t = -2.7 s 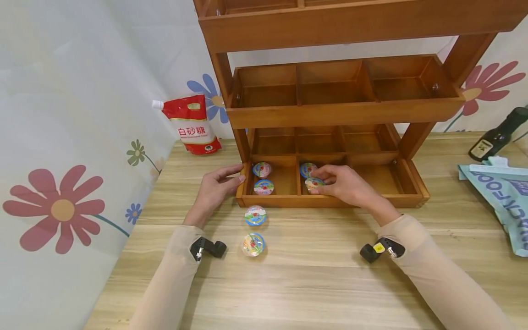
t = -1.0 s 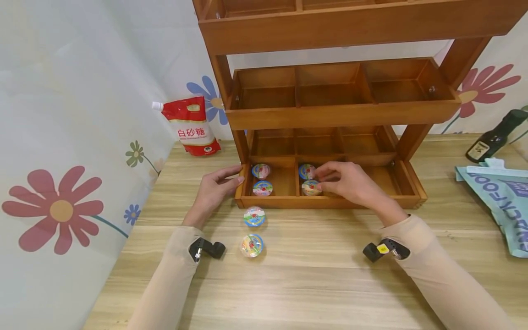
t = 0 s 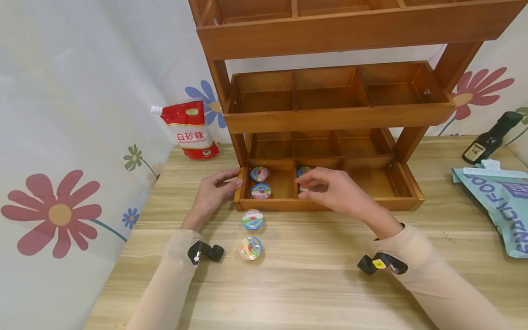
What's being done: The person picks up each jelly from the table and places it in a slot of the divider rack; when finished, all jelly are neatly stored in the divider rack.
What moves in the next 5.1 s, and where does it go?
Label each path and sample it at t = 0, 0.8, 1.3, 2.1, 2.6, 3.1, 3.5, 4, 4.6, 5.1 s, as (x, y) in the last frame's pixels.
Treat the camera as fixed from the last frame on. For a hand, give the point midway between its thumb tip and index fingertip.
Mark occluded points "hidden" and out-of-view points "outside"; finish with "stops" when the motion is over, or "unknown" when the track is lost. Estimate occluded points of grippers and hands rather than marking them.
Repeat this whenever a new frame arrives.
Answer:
yellow jelly cup: (251, 247) (251, 247) (251, 247) (251, 247) (251, 249) (251, 248) (252, 251) (252, 251) (261, 234) (275, 211)
right hand: (293, 190) (268, 214) (256, 231) (248, 242) (246, 246) (246, 246) (246, 248) (247, 248) (256, 233) (271, 211)

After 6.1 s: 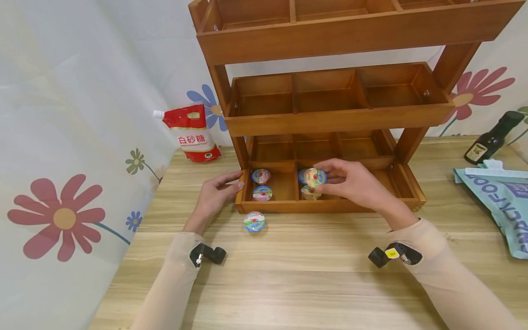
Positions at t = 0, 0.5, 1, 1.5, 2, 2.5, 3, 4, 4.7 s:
yellow jelly cup: (315, 178) (329, 171) (339, 169) (349, 169) (358, 166) (360, 169) stops
right hand: (309, 179) (322, 173) (332, 170) (342, 169) (351, 166) (353, 169) (353, 171) (355, 169) (329, 176)

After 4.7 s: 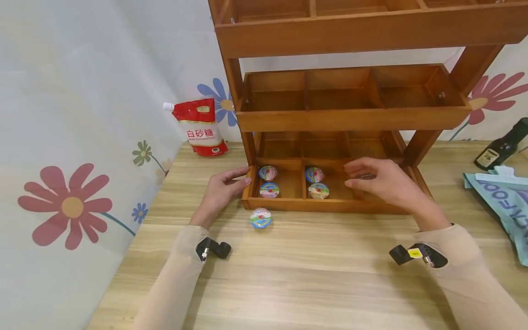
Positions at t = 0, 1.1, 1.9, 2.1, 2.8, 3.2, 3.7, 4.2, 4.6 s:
blue-lidded jelly cup: (261, 218) (261, 218) (260, 219) (260, 219) (258, 222) (258, 223) (258, 225) (264, 220) (277, 214)
right hand: (337, 175) (259, 206) (257, 212) (256, 214) (254, 219) (253, 222) (253, 224) (257, 219) (272, 213)

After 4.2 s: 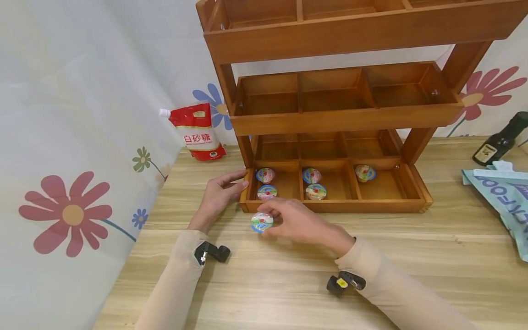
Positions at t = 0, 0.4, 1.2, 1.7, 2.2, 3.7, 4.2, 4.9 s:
blue-lidded jelly cup: (262, 223) (276, 216) (312, 199) (351, 182) (372, 175) (374, 182) (371, 186) (371, 188)
right hand: (255, 221) (269, 216) (307, 201) (342, 183) (364, 175) (366, 182) (363, 185) (363, 186)

